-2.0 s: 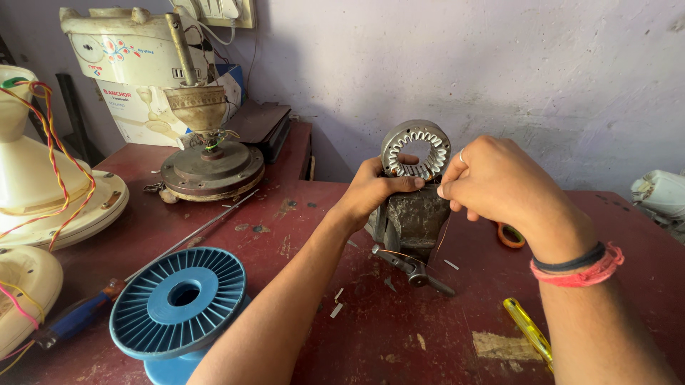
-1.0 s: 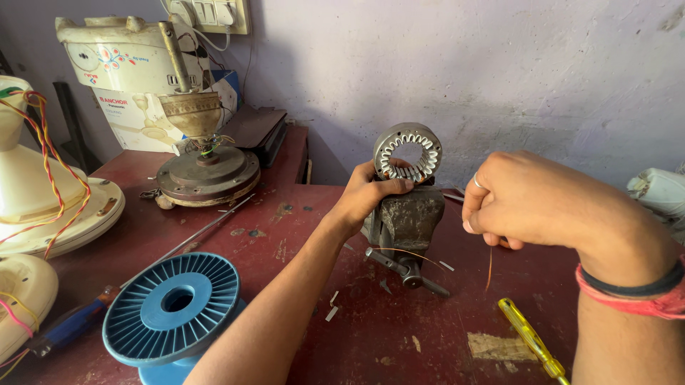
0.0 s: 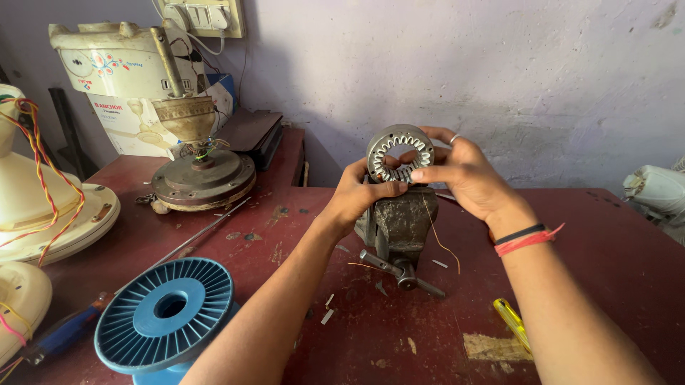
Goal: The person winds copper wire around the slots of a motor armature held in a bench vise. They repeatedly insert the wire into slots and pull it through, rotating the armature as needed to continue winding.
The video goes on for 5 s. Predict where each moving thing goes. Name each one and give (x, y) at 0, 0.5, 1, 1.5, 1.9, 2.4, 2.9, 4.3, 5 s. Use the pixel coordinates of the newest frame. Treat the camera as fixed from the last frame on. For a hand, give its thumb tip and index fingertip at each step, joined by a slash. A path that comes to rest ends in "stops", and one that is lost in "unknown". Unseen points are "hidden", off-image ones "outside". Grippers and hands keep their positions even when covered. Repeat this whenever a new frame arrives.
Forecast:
thin copper wire: (437, 235) (444, 234) (434, 230) (434, 236) (371, 277) (371, 298) (371, 318) (418, 193) (425, 228)
left hand: (402, 187)/(398, 168) (401, 187)/(398, 175) (401, 186)/(399, 171) (401, 186)/(402, 173) (402, 187)/(405, 175) (402, 186)/(403, 173) (404, 178)/(399, 150) (396, 170)/(395, 148) (397, 190)/(400, 155)
right hand: (418, 176)/(416, 134) (415, 182)/(415, 145) (429, 181)/(441, 180) (427, 204)/(432, 206) (404, 287)/(401, 282) outside (389, 205)/(424, 221) (419, 161)/(421, 156) (414, 169)/(401, 155)

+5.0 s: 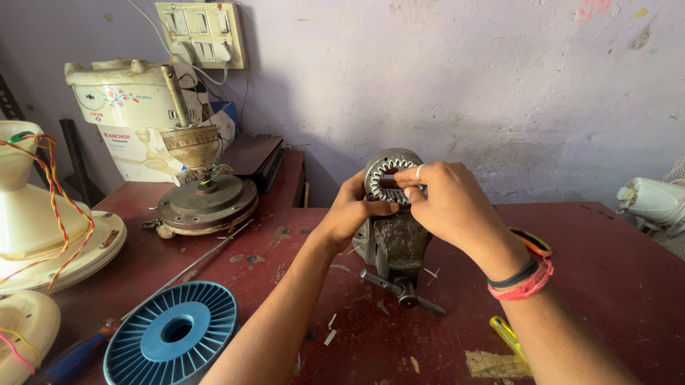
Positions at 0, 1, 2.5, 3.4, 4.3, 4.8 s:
thin copper wire: (424, 246) (368, 243) (469, 260) (477, 272) (419, 250) (410, 252)
left hand: (395, 210)/(397, 175) (400, 207)/(393, 185) (401, 204)/(400, 190) (401, 206)/(399, 191) (392, 205)/(394, 190) (392, 208)/(390, 192)
right hand: (410, 189)/(397, 175) (410, 188)/(395, 176) (425, 210)/(432, 218) (441, 241)/(447, 247) (405, 202)/(400, 174) (407, 205)/(401, 175)

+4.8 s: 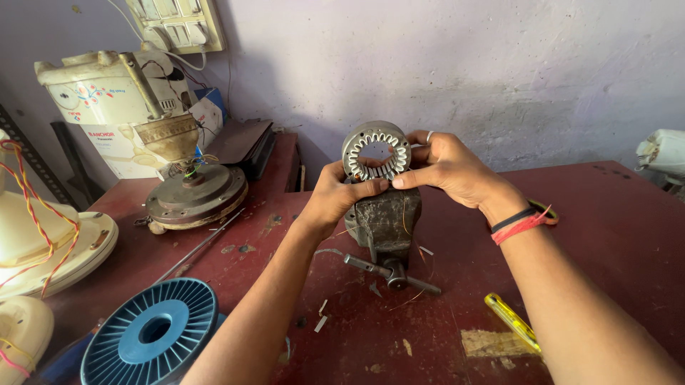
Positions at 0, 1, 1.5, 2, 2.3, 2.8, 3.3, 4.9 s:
right hand: (401, 181)/(393, 149) (394, 173)/(390, 149) (396, 178)/(389, 150) (394, 169)/(388, 142) (392, 172)/(388, 143) (394, 177)/(390, 146) (408, 129)/(420, 115) outside

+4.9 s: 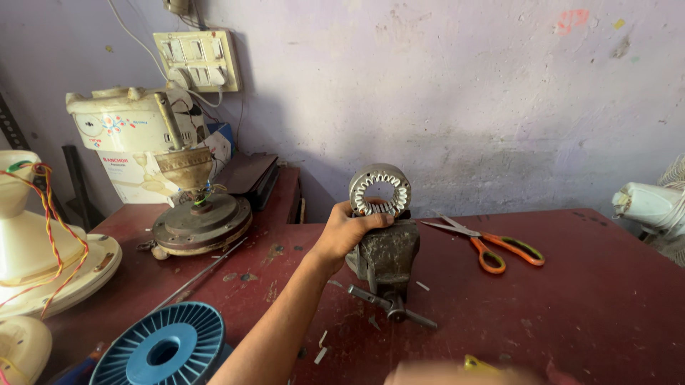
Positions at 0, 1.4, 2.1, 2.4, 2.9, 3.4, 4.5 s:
thin copper wire: hidden hidden (425, 284) (420, 278) (425, 280) (414, 279) (409, 273)
left hand: (388, 219)/(388, 208) (396, 223)/(388, 207) (375, 209)/(386, 206) (379, 207)/(383, 208) (386, 213)/(388, 209) (388, 221)/(380, 194) (389, 220)/(387, 198)
right hand: outside (398, 298)/(400, 295) (402, 221)/(398, 203) (404, 222)/(399, 203) (406, 222)/(402, 209) (403, 221)/(400, 205) (407, 222)/(399, 201)

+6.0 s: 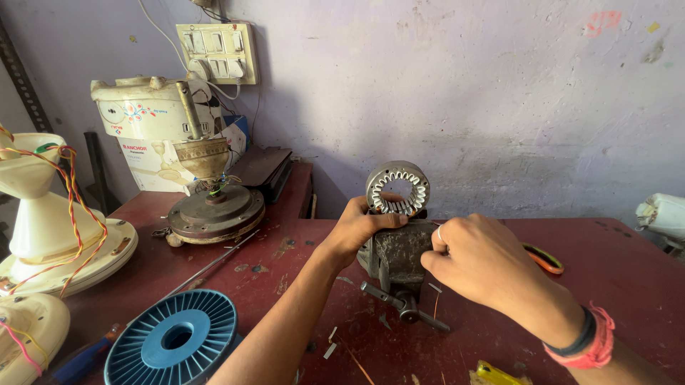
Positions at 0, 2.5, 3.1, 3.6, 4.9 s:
slotted metal motor stator ring: (397, 189) (392, 190) (391, 199) (394, 225) (403, 249)
thin copper wire: (437, 302) (411, 291) (396, 286) (402, 291) (391, 358)
left hand: (402, 220)/(402, 203) (401, 215)/(395, 188) (403, 227)/(397, 197) (401, 250)/(391, 211) (406, 272)/(399, 233)
right hand: (425, 254)/(448, 260) outside (408, 219)/(416, 181) (412, 249)/(419, 213) (415, 270)/(420, 247)

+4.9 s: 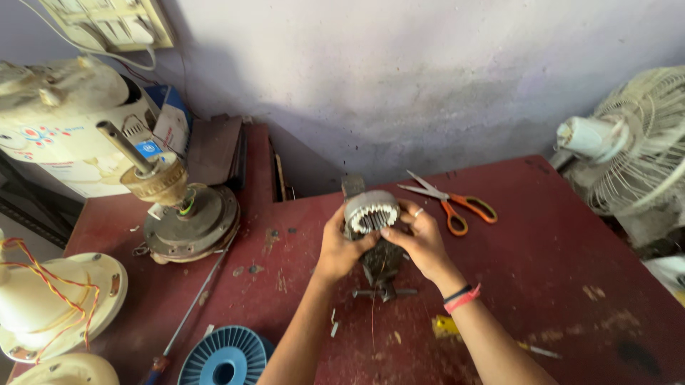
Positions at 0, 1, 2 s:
slotted metal motor stator ring: (372, 213) (384, 213) (386, 216)
thin copper wire: (374, 302) (384, 297) (442, 297)
left hand: (378, 235)/(368, 199) (390, 236)/(376, 204) (392, 236)/(378, 203)
right hand: (385, 231)/(387, 205) (397, 230)/(402, 221) outside

